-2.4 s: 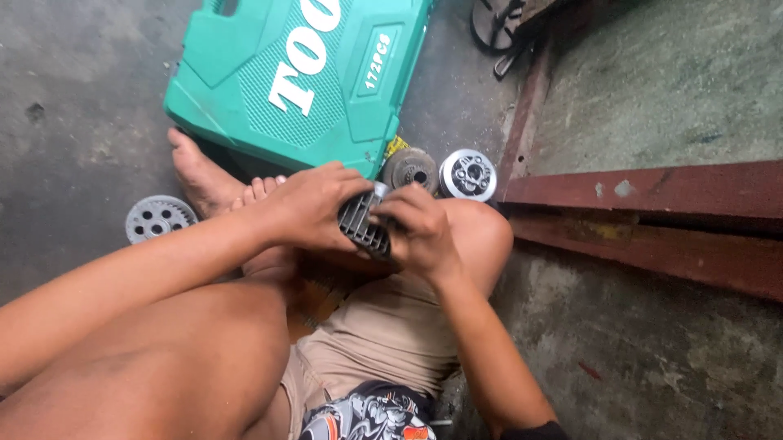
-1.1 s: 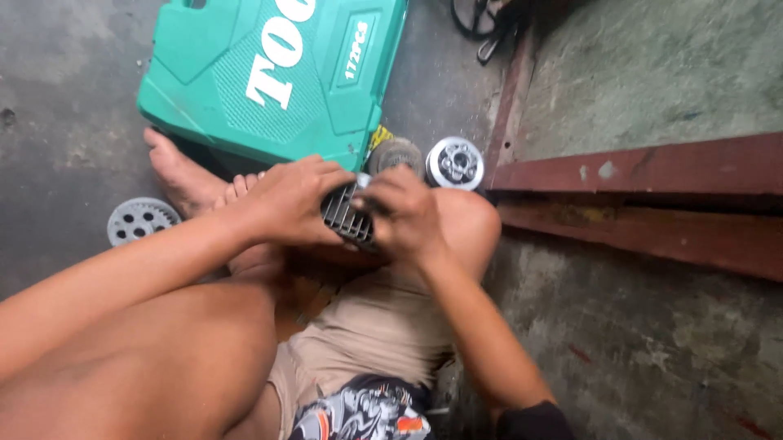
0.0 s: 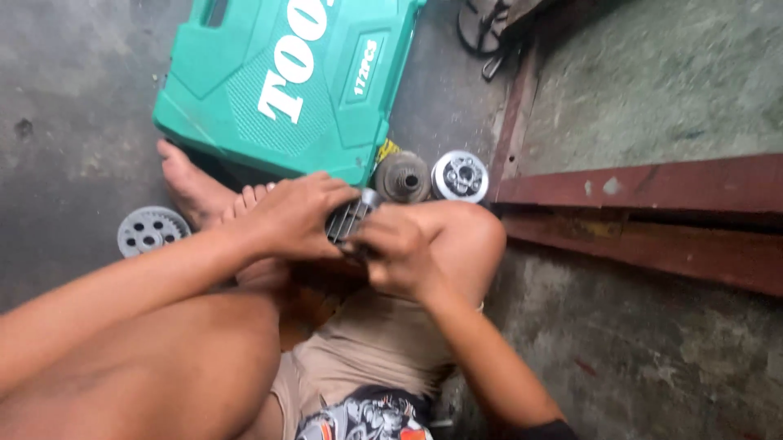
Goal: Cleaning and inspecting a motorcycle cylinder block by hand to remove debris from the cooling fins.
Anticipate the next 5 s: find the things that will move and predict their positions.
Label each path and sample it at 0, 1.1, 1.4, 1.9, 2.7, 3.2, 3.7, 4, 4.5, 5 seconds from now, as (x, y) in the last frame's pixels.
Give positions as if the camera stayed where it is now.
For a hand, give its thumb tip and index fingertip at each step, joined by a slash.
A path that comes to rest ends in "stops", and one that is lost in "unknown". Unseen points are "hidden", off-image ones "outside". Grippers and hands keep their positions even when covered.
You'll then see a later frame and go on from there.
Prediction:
finned metal cylinder block: (352, 224) (354, 226) (352, 229) (358, 238) stops
dark folded sandpaper piece: (361, 249) (372, 216) (372, 217) (407, 223) (427, 249) (418, 255) (419, 265) (409, 262) (406, 261) (387, 249)
left hand: (343, 257)/(347, 204) (344, 258)/(347, 198) (348, 264)/(350, 201) (336, 269)/(348, 205) (334, 271)/(349, 205) (340, 267)/(349, 204) (339, 269)/(346, 206) (338, 270)/(345, 207) (341, 274)/(346, 214) (351, 277)/(353, 210)
right hand: (356, 260)/(353, 244) (358, 211)/(360, 210) (357, 211)/(359, 214) (380, 218)/(379, 215) (439, 246)/(429, 234) (432, 260)/(431, 251) (409, 269)/(423, 261) (397, 263)/(406, 256) (390, 254)/(397, 253) (376, 242)/(373, 241)

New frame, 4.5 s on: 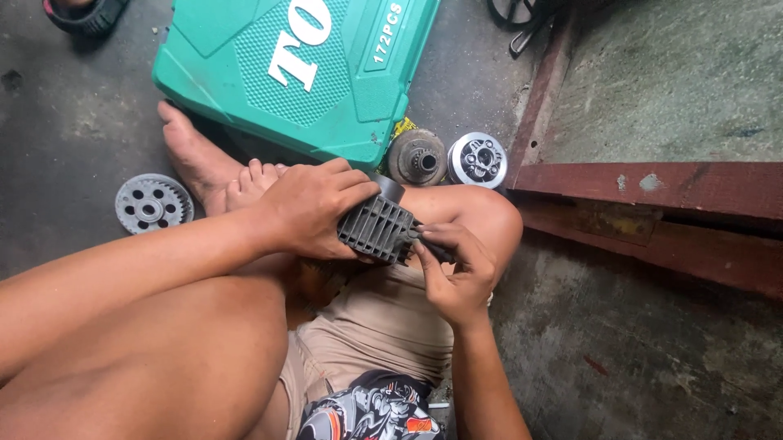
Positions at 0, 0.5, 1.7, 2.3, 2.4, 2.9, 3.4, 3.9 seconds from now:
finned metal cylinder block: (377, 225) (378, 221) (373, 214) (376, 210) (372, 202) (372, 208) (368, 206) (366, 202)
dark folded sandpaper piece: (431, 247) (415, 233) hidden hidden hidden hidden (392, 210) (397, 209)
left hand: (359, 255)/(368, 191) (369, 258)/(374, 187) (355, 253)/(372, 185) (365, 254)/(367, 184) (361, 243)/(368, 176) (358, 249)/(364, 183) (355, 247)/(359, 173) (357, 244)/(363, 173)
right hand: (415, 238)/(422, 237) (403, 225)/(400, 224) (388, 246)/(378, 230) (379, 269)/(378, 247) (389, 233)/(397, 217) (402, 243)/(383, 212) (397, 213)/(380, 198) (382, 212)/(389, 204)

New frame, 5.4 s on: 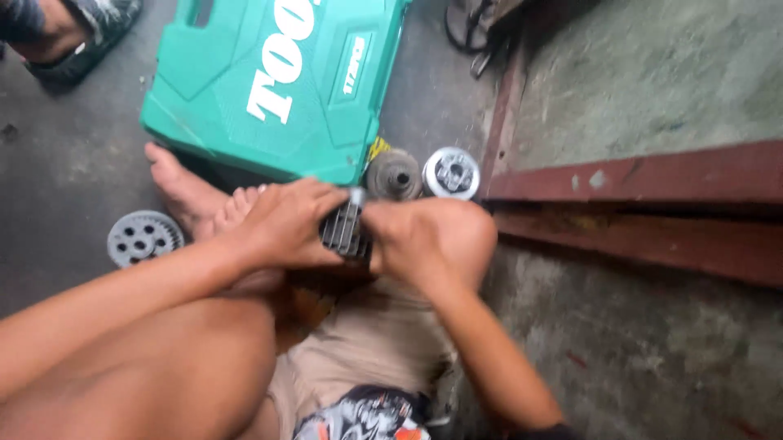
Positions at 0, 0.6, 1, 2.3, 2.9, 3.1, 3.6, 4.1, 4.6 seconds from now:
left hand: (341, 267)/(342, 199) (336, 258)/(339, 191) (339, 259)/(340, 194) (340, 261)/(338, 193) (330, 256)/(337, 196) (338, 258)/(336, 195) (336, 257)/(338, 189) stops
right hand: (371, 232)/(367, 230) (373, 220)/(367, 219) (373, 220)/(369, 219) (370, 219)/(377, 222) (368, 221)/(370, 216) (367, 236)/(365, 241) (369, 216)/(367, 212) (377, 229)/(368, 224) (376, 222)/(375, 221)

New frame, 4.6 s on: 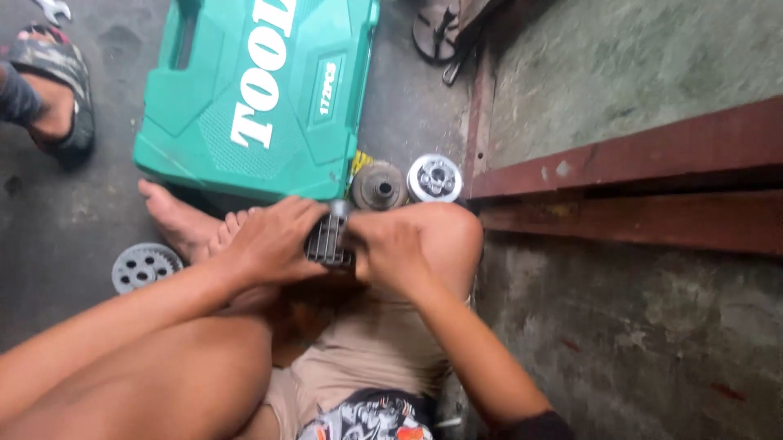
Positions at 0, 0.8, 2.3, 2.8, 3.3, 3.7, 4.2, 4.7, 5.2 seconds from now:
finned metal cylinder block: (329, 237) (331, 241) (322, 246) (329, 247) (325, 251) (322, 249) (319, 254) (309, 262) (292, 260)
dark folded sandpaper piece: hidden hidden hidden (360, 233) (375, 256) (369, 267) (381, 260) (358, 225) (317, 221)
left hand: (321, 273)/(322, 210) (323, 276)/(325, 215) (318, 284)/(318, 221) (319, 284)/(318, 217) (317, 281)/(315, 221) (319, 283)/(313, 218) (325, 275)/(307, 231) (329, 280)/(323, 229) (327, 237)/(321, 209)
right hand: (356, 241)/(355, 240) (356, 238)/(351, 240) (345, 264)/(343, 264) (360, 237)/(360, 234) (391, 252)/(388, 249) (381, 274)/(388, 269) (397, 256)/(391, 247) (360, 232)/(363, 223) (334, 238)/(335, 226)

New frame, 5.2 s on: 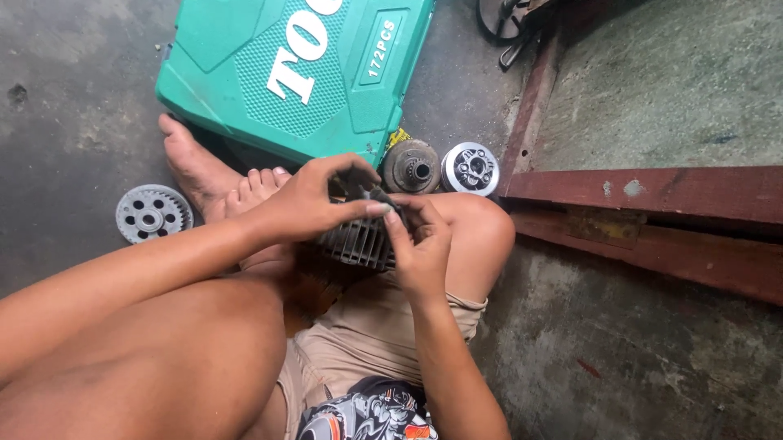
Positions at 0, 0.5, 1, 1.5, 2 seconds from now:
left hand: (381, 213)/(376, 182) (373, 194)/(368, 191) (363, 183)/(362, 187) (370, 195)/(363, 194) (363, 187)/(362, 189)
right hand: (385, 215)/(387, 202) (383, 217)/(384, 204) (406, 206)/(407, 197) (391, 211)/(388, 199) (389, 209)/(390, 199)

